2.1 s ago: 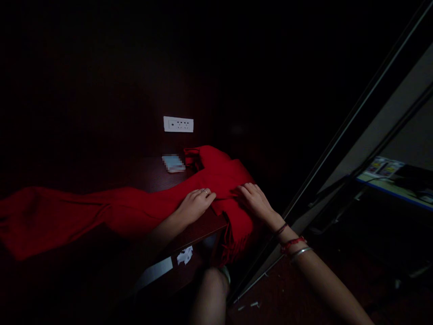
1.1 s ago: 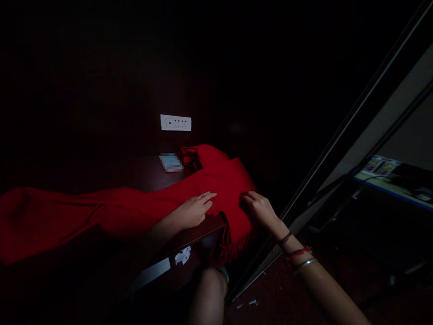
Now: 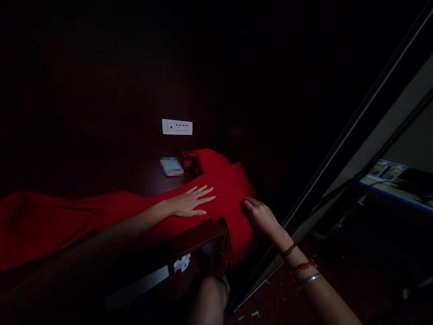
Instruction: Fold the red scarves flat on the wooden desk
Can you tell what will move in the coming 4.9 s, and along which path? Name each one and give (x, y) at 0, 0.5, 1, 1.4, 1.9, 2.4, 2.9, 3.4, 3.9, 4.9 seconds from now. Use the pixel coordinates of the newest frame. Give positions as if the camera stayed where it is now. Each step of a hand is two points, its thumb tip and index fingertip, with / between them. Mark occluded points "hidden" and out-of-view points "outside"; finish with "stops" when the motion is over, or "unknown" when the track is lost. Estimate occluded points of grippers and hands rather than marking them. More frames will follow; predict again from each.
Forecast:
long red fringed scarf: (152, 209) (142, 217) (129, 216) (129, 213) (135, 216) (125, 216) (121, 214) (121, 212) (123, 218) (124, 217)
left hand: (209, 211)/(221, 196) (140, 231)/(155, 207) (83, 228)/(83, 195) outside (115, 234)/(129, 220) (174, 230)/(183, 211) (169, 209)/(178, 208) (161, 219)/(174, 214) (203, 206)/(204, 207) (213, 208)/(221, 199)
right hand: (245, 209)/(241, 204) (194, 219)/(189, 215) (177, 222)/(174, 214) (179, 218)/(176, 218) (182, 223)/(177, 215) (211, 220)/(203, 209) (214, 217)/(212, 212) (221, 210)/(219, 212) (221, 209)/(219, 204) (230, 217)/(223, 214)

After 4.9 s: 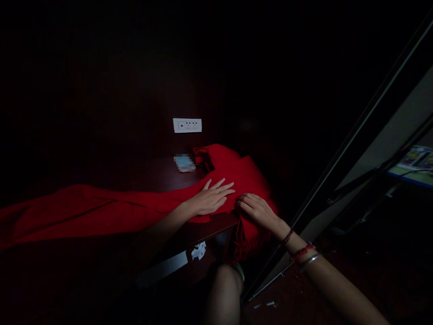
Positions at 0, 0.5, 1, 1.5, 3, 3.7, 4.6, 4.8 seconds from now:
long red fringed scarf: (147, 208) (150, 206) (150, 206) (148, 206) (142, 205) (139, 204) (136, 203) (135, 212)
left hand: (225, 200)/(233, 191) (213, 174)/(213, 167) (222, 168)/(220, 165) (197, 192)/(201, 180) (98, 204)/(109, 193) (32, 222)/(50, 197) (39, 190)/(42, 173) (50, 237)/(56, 186)
right hand: (242, 208)/(236, 205) (241, 206)/(234, 203) (238, 207)/(232, 202) (233, 212)/(223, 206) (173, 211)/(167, 211) (179, 199)/(177, 201) (184, 192)/(186, 190) (188, 189)/(190, 190)

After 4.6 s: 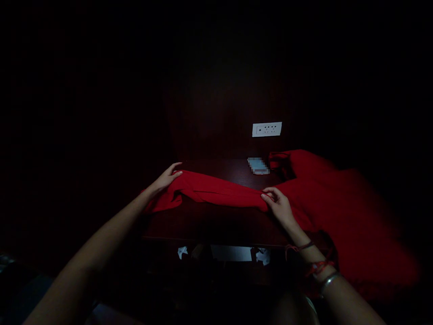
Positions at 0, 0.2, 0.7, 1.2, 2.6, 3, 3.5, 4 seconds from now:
long red fringed scarf: (223, 192) (223, 199) (222, 200) (221, 194) (232, 209) (233, 213) (238, 194) (237, 199)
left hand: (181, 171)/(181, 162) (182, 199)/(186, 170) (156, 188)/(160, 183) (150, 161)/(152, 159) (226, 202)/(236, 198) (226, 196)/(227, 200) (238, 176)/(238, 178) (211, 207)/(221, 201)
right hand: (262, 194)/(263, 193) (266, 192)/(266, 193) (276, 190)/(277, 187) (271, 211)/(269, 208) (282, 223)/(276, 223) (279, 217)/(275, 219) (280, 176)/(277, 175) (266, 217)/(261, 203)

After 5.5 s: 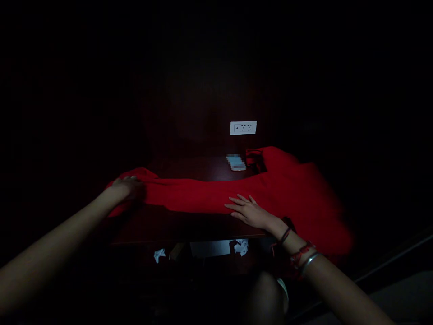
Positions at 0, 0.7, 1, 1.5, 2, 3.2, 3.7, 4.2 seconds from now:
right hand: (232, 214)/(225, 206) (240, 210)/(236, 209) (238, 212)/(237, 212) (238, 213)/(236, 213) (240, 209)/(237, 208) (248, 219)/(240, 215) (240, 187)/(240, 186) (242, 178)/(243, 178)

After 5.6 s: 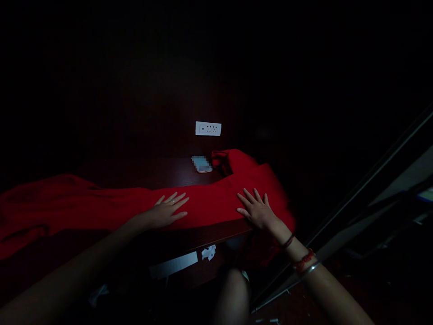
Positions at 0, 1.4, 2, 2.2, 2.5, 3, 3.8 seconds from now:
long red fringed scarf: (173, 206) (164, 207) (163, 207) (162, 208) (158, 207) (159, 203) (167, 200)
left hand: (185, 213)/(189, 198) (137, 198)/(135, 186) (136, 195)/(143, 185) (131, 215)/(137, 203) (78, 214)/(100, 200) (77, 191)/(84, 170) (31, 207)/(47, 182)
right hand: (236, 210)/(237, 194) (196, 206)/(196, 195) (183, 209)/(185, 195) unknown

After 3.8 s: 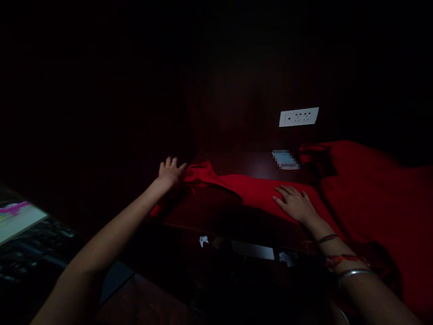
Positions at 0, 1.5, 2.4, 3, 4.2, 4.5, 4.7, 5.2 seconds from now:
left hand: (182, 179)/(186, 166) (225, 204)/(236, 201) (236, 197)/(235, 199) (225, 203)/(229, 205) (223, 172)/(223, 171) (237, 202)/(238, 188) (231, 204)/(230, 188) (232, 205)/(224, 183)
right hand: (274, 197)/(274, 188) (266, 217)/(263, 215) (249, 218)/(253, 209) (267, 216)/(262, 214) (271, 210)/(269, 197) (273, 211)/(270, 198) (274, 211)/(271, 198) (251, 195)/(252, 185)

